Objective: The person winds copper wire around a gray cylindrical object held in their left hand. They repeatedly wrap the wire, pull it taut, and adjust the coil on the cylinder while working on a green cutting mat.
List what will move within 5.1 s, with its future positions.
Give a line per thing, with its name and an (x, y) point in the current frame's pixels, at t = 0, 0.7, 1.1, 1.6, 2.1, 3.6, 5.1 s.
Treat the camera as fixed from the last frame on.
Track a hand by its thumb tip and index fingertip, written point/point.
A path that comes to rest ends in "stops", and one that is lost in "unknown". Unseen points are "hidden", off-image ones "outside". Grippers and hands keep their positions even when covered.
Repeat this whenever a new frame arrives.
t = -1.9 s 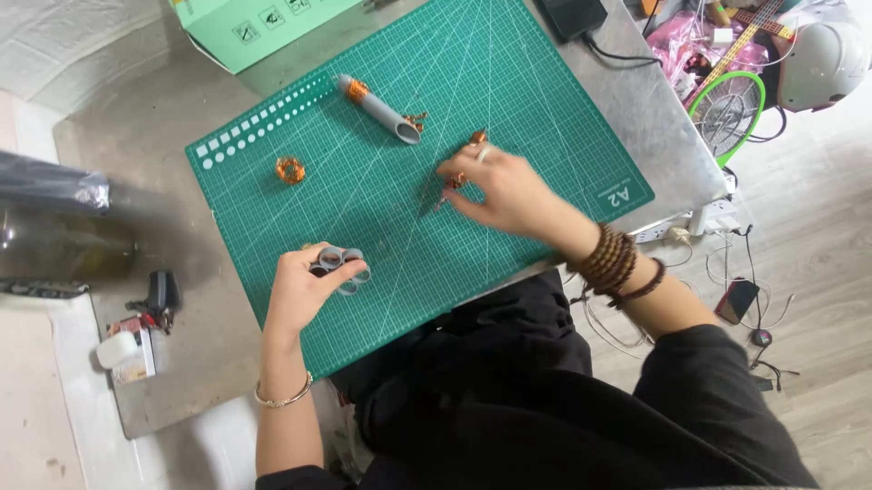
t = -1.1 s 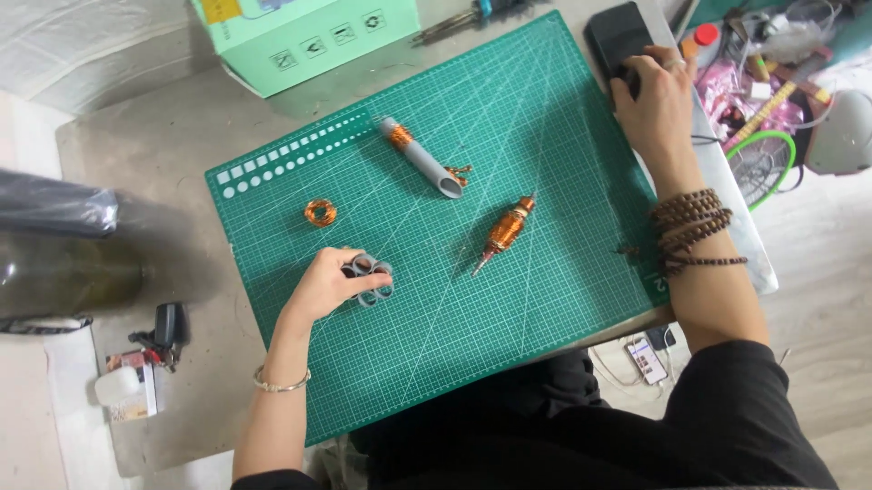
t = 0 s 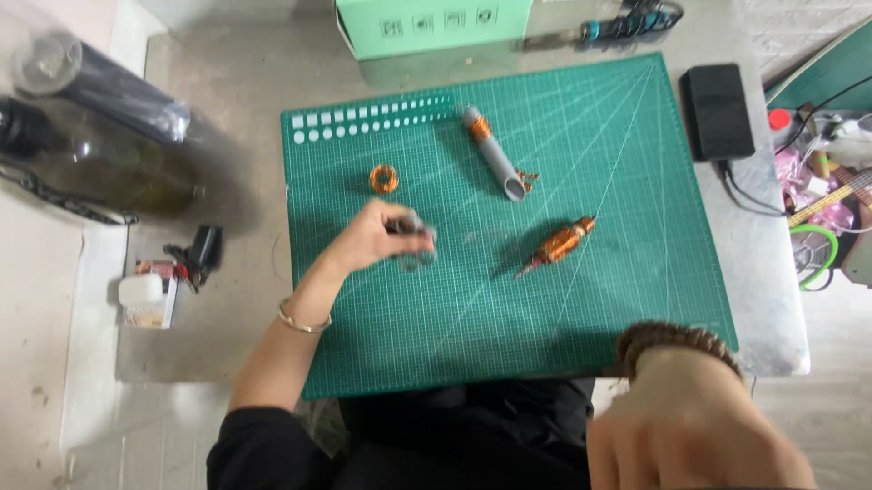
gray ring-cluster spool wound with copper wire: (411, 241) (353, 184) (358, 188) (356, 192) (358, 200) (439, 203) (400, 197)
thin copper wire strand: hidden hidden hidden hidden (423, 220) (472, 194) (467, 202)
left hand: (436, 248)/(426, 247) (407, 195)/(372, 193) (404, 205)/(361, 201) (405, 209)/(356, 213) (407, 220)/(360, 216) (473, 205)/(465, 211) (441, 196)/(432, 206)
right hand: (618, 386)/(616, 401) (464, 242)/(434, 208) (450, 231)/(456, 206) (434, 222)/(442, 221) (437, 213)/(436, 228) (484, 190)/(474, 188) (493, 195)/(507, 212)

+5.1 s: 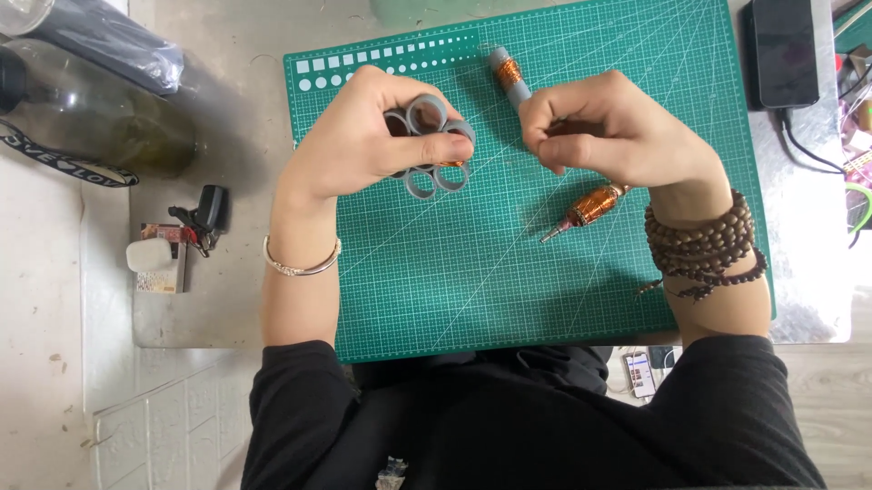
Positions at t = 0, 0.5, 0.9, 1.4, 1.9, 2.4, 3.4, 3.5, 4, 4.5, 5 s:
gray ring-cluster spool wound with copper wire: (429, 147) (421, 150) (427, 150) (413, 145) (407, 145) (406, 156) (375, 145) (365, 135) (351, 148) (441, 179) (464, 194)
thin copper wire strand: (504, 154) (480, 165) (490, 171) (479, 166) (479, 147) (481, 141) (474, 132) (470, 133) (453, 155) hidden hidden
left hand: (478, 146)/(465, 158) (468, 154)/(453, 158) (473, 154)/(454, 160) (461, 146)/(434, 158) (456, 141)/(401, 159) (454, 159)/(417, 171) (416, 117)/(365, 149) (399, 107)/(374, 129) (332, 106)/(360, 138) (469, 147)/(427, 171) (500, 175)/(447, 188)
right hand: (535, 146)/(550, 166) (512, 145)/(504, 149) (509, 176)/(507, 168) (511, 186)/(497, 173) (510, 147)/(524, 146) (508, 133)/(520, 139) (517, 136)/(522, 146) (514, 130)/(525, 147) (506, 147)/(508, 155) (455, 188)/(454, 167) (465, 189)/(490, 184)

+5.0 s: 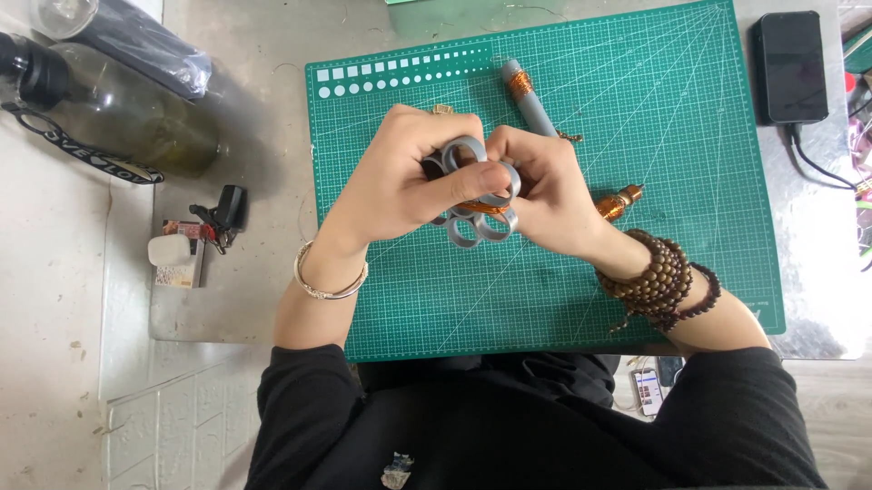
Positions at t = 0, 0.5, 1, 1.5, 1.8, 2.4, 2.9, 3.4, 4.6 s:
gray ring-cluster spool wound with copper wire: (473, 192) (474, 201) (403, 210) (355, 224) (345, 231) (340, 232) (314, 253) (287, 282) (154, 354)
thin copper wire strand: hidden hidden (461, 178) (441, 173) (444, 165) (467, 135) (462, 139) (458, 146) (420, 167)
left hand: (507, 174)/(456, 187) (509, 191)/(463, 197) (425, 196)/(383, 202) (356, 218)/(346, 214) (343, 232)/(339, 217) (345, 225)/(328, 218) (304, 256)/(308, 234) (260, 297)/(295, 256) (56, 394)/(169, 307)
right hand: (474, 189)/(499, 187) (461, 194)/(506, 189) (495, 159)/(506, 164) (498, 146)/(509, 155) (509, 130)/(517, 138) (575, 71)/(582, 84) (586, 60)/(593, 73) (600, 49)/(608, 61) (617, 49)/(622, 60)

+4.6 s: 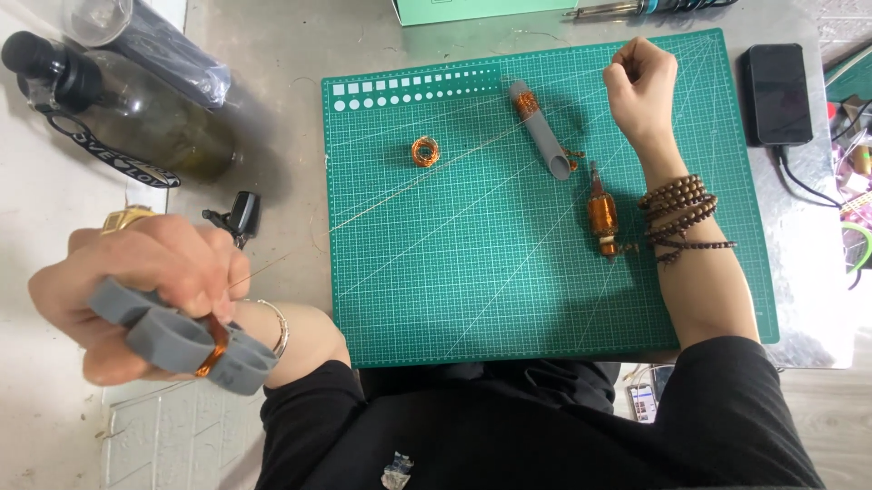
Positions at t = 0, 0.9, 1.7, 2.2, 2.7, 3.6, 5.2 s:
gray ring-cluster spool wound with copper wire: (187, 338) (429, 252) (471, 247) (478, 264) (441, 261) (480, 264) (444, 262)
thin copper wire strand: (425, 178) hidden hidden hidden hidden hidden (467, 199)
left hand: (105, 367)/(197, 296) (466, 249)/(423, 249) (512, 253)/(452, 242) (515, 276)/(469, 252) (476, 276)/(422, 252) (515, 280)/(462, 249) (475, 280)/(422, 248)
right hand: (614, 72)/(619, 82) (583, 114)/(553, 75) (485, 256)/(465, 237) (467, 286)/(480, 257) (474, 224)/(498, 226) (488, 285)/(484, 254) (510, 168)/(521, 174)

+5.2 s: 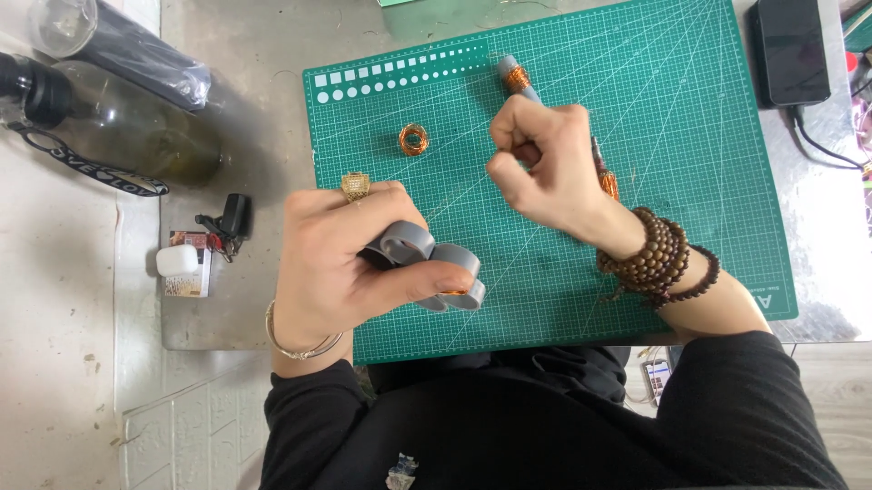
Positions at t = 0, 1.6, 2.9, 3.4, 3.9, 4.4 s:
gray ring-cluster spool wound with copper wire: (428, 267) (212, 397) (106, 463) (86, 469) (273, 289) (443, 183)
thin copper wire strand: (458, 192) (462, 162) (412, 197) (404, 200) (446, 274) hidden
left hand: (459, 285)/(405, 252) (168, 468)/(213, 340) outside/(106, 419) (51, 449)/(87, 432) (292, 264)/(284, 250) (473, 158)/(420, 183)
right hand: (501, 156)/(512, 161) outside/(713, 20) (652, 35)/(651, 50) (641, 45)/(638, 55) (656, 25)/outside (468, 184)/(438, 186)

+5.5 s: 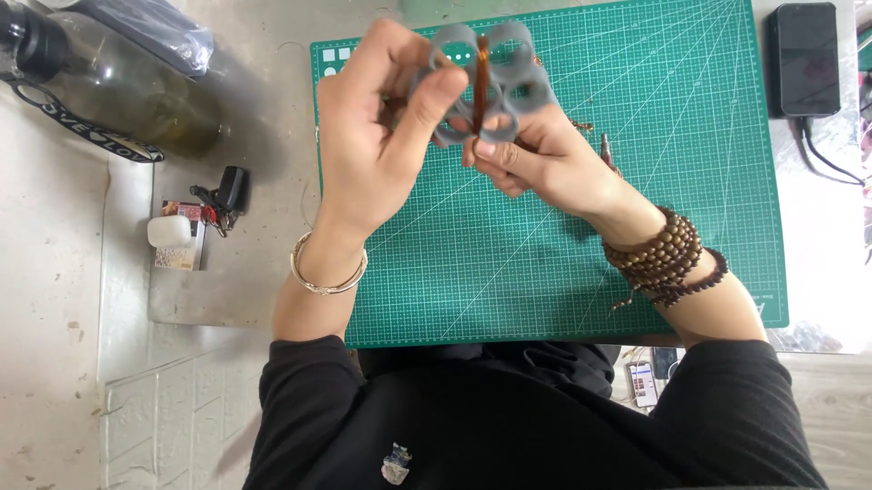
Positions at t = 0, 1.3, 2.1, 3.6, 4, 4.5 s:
gray ring-cluster spool wound with copper wire: (480, 82) (460, 142) (486, 152) (485, 76) (483, 78) (493, 76)
thin copper wire strand: hidden hidden hidden (501, 113) (510, 102) (517, 100)
left hand: (452, 77)/(435, 86) (482, 134)/(463, 132) (485, 116)/(486, 131) (514, 83)/(510, 18) (505, 75)/(494, 45) (511, 80)/(508, 30)
right hand: (477, 146)/(473, 169) (550, 87)/(547, 116) (516, 123)/(524, 145) (511, 137)/(485, 137) (510, 126)/(485, 130) (524, 104)/(516, 106)

